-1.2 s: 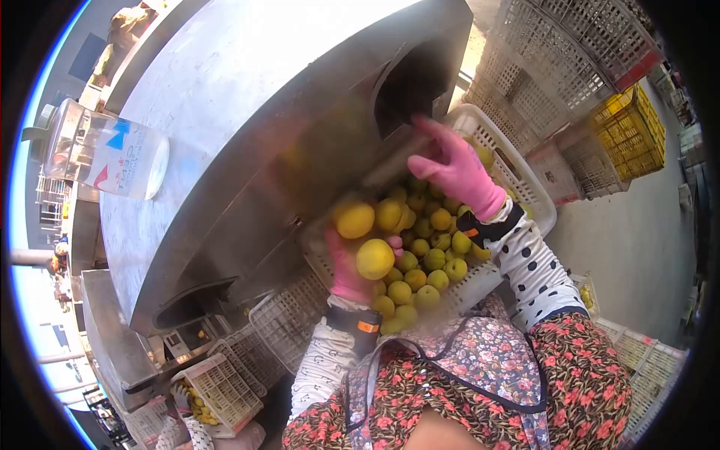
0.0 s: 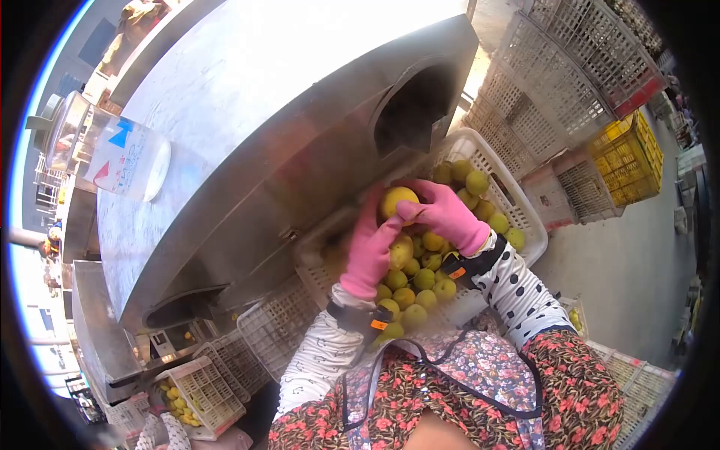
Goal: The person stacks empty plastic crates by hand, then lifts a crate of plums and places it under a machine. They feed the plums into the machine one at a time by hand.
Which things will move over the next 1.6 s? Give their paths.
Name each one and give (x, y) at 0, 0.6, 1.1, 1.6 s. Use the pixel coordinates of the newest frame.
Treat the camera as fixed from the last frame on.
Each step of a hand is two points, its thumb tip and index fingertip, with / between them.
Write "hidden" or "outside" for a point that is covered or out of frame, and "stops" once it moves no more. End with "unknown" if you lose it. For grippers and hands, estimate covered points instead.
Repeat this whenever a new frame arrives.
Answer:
yellow plum: (399, 250) (384, 218) (390, 199) (413, 124)
left hand: (392, 213)/(384, 185) (396, 228)/(383, 207) (369, 198)/(391, 180) (360, 236)/(359, 221)
right hand: (402, 204)/(391, 189) (397, 200)/(407, 147) (398, 226)/(387, 172) (399, 135)/(415, 109)

